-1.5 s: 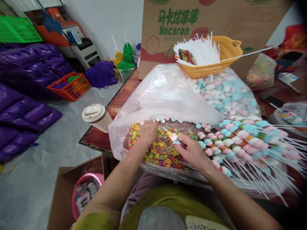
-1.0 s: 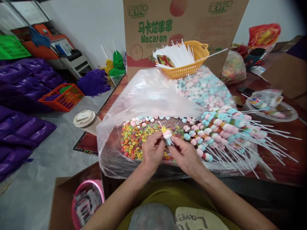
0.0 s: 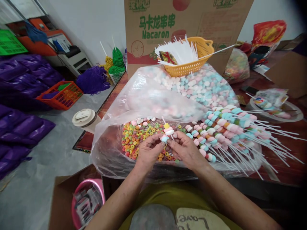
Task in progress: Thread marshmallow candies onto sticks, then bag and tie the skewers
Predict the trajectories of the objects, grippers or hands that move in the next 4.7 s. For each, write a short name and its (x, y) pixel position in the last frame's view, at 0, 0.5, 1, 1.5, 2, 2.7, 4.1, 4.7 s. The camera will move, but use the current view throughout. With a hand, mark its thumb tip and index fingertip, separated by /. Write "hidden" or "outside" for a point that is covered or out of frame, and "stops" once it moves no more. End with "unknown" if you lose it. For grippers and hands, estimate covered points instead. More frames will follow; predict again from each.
candy skewer with pink, white and blue marshmallows: (169, 131) (173, 147) (172, 148) (169, 148) (166, 147) (164, 146) (165, 151) (165, 150)
blue marshmallow: (165, 139) (158, 136) (159, 136) (161, 138) (158, 139) (159, 140) (159, 147) (160, 146)
left hand: (167, 144)/(164, 136) (160, 138)/(156, 134) (158, 140)/(157, 134) (160, 143)/(160, 137) (158, 130)/(160, 133) (160, 134)/(161, 137) (154, 142)/(152, 141) (145, 140)/(145, 144)
right hand: (167, 139)/(170, 141) (179, 155)/(180, 162) (180, 157)/(178, 161) (178, 156)/(174, 157) (172, 156)/(168, 158) (172, 156)/(169, 160) (173, 158)/(171, 162) (169, 155)/(169, 160)

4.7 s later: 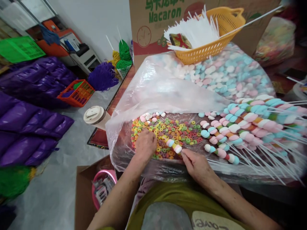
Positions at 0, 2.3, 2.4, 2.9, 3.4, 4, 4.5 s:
candy skewer with pink, white and blue marshmallows: (176, 148) (161, 126) (165, 129) (185, 135) (176, 136) (172, 137) (174, 134)
blue marshmallow: (171, 143) (157, 122) (162, 123) (182, 127) (173, 129) (167, 132) (170, 128)
pink marshmallow: hidden (151, 130) (158, 136) (166, 143) (172, 153) (174, 149) (174, 145)
white marshmallow: hidden (161, 134) (164, 139) (179, 147) stops
yellow candy ring: (167, 141) (154, 120) (159, 119) (180, 121) (171, 124) (163, 126) (167, 122)
left hand: (154, 137)/(154, 140) (155, 132)/(154, 130) (161, 136)/(160, 133) (168, 146)/(166, 141) (172, 153)/(172, 152) (173, 149)/(171, 140) (176, 153)/(173, 144)
right hand: (182, 154)/(181, 159) (162, 135)/(166, 137) (165, 137)/(168, 139) (182, 146)/(184, 147) (175, 147)/(179, 148) (176, 153)/(174, 147) (176, 151)/(175, 149)

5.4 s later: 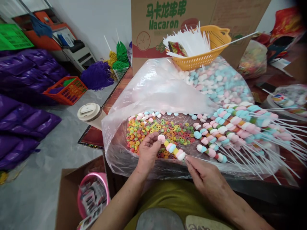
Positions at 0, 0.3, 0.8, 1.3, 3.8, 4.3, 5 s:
candy skewer with pink, white and blue marshmallows: (177, 152) (176, 152) (174, 149) (171, 147) hidden hidden hidden
white skewer stick for blue and white marshmallows: hidden hidden hidden hidden hidden (177, 125) (201, 142)
white marshmallow: hidden hidden hidden hidden (162, 118) (160, 121) (176, 132)
blue marshmallow: hidden hidden hidden hidden hidden (175, 129) (188, 139)
left hand: (162, 140)/(158, 135) (163, 142)/(161, 136) (162, 144)/(162, 138) (160, 138)/(162, 135) (156, 126)/(157, 127) (160, 121)/(160, 120) (173, 129)/(173, 129)
right hand: (188, 164)/(184, 165) (187, 163)/(184, 165) (185, 159)/(181, 160) (178, 157)/(177, 161) (171, 116)/(170, 117) (173, 129)/(178, 132) (190, 139)/(186, 137)

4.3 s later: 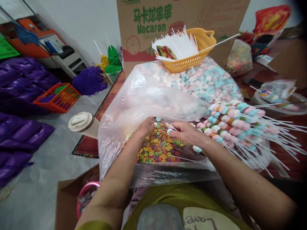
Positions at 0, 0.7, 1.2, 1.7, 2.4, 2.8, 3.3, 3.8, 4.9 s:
white skewer stick for blue and white marshmallows: (172, 128) (195, 145) (185, 145) (190, 154) (181, 153) (175, 148) (168, 146) (168, 146) (166, 148)
white marshmallow: (155, 124) (170, 137) (170, 146) (177, 148) (168, 145) (160, 141) (162, 143) (164, 144) (166, 149)
blue marshmallow: (170, 132) (182, 143) (173, 145) (177, 149) (169, 147) (161, 142) (163, 144) (165, 145) (168, 149)
left hand: (156, 124)/(156, 123) (168, 133)/(167, 133) (169, 145)/(167, 143) (176, 153)/(172, 141) (171, 149)/(167, 142) (163, 144)/(159, 139) (164, 145)/(161, 140) (165, 147)/(164, 141) (167, 153)/(167, 144)
right hand: (168, 132)/(173, 135) (184, 143)/(180, 140) (175, 146)/(172, 142) (178, 145)/(177, 144) (171, 145)/(170, 145) (174, 151)/(168, 149) (178, 157)/(169, 144) (177, 153)/(172, 147) (175, 153)/(172, 154)

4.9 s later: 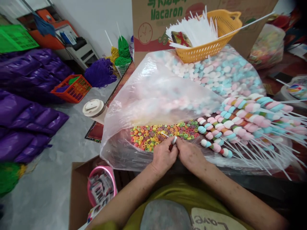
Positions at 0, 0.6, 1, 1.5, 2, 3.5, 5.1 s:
white skewer stick for blue and white marshmallows: (173, 139) (184, 142) (183, 144) (178, 145) (178, 148) (177, 137) hidden
white marshmallow: (174, 140) (184, 142) (182, 144) (177, 144) (175, 147) (176, 137) hidden
blue marshmallow: (175, 141) (186, 143) (185, 145) (180, 146) (178, 148) (179, 139) hidden
left hand: (173, 144)/(174, 135) (156, 130)/(157, 131) (164, 136)/(164, 138) (169, 138)/(168, 136) (172, 139)/(173, 134) (171, 129)/(167, 130) unknown
right hand: (181, 145)/(179, 146) (191, 149)/(190, 153) (190, 150)/(189, 153) (186, 151)/(183, 152) (185, 152)/(182, 155) (183, 145)/(180, 147) (168, 116)/(169, 122)

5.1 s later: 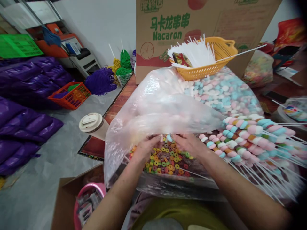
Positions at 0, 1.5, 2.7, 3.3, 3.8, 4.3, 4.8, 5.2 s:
white skewer stick for blue and white marshmallows: hidden (185, 169) (182, 170) (182, 162) (188, 165) (190, 162) (186, 166) (187, 167)
white marshmallow: hidden (184, 168) (181, 169) (180, 160) (187, 164) (189, 161) (185, 166) (186, 166)
blue marshmallow: hidden (187, 170) (183, 171) (182, 162) (189, 166) (191, 163) (188, 167) (189, 168)
blue and white marshmallow pair: (169, 137) (168, 155) (175, 160) (176, 159) (180, 157) (182, 155) (179, 158) (179, 156)
right hand: (170, 135)/(170, 140) (195, 181)/(189, 182) (193, 182)/(189, 182) (192, 172)/(187, 176) (195, 173)/(194, 181) (198, 173)/(195, 178) (198, 179)/(195, 185) (196, 180)/(191, 186)

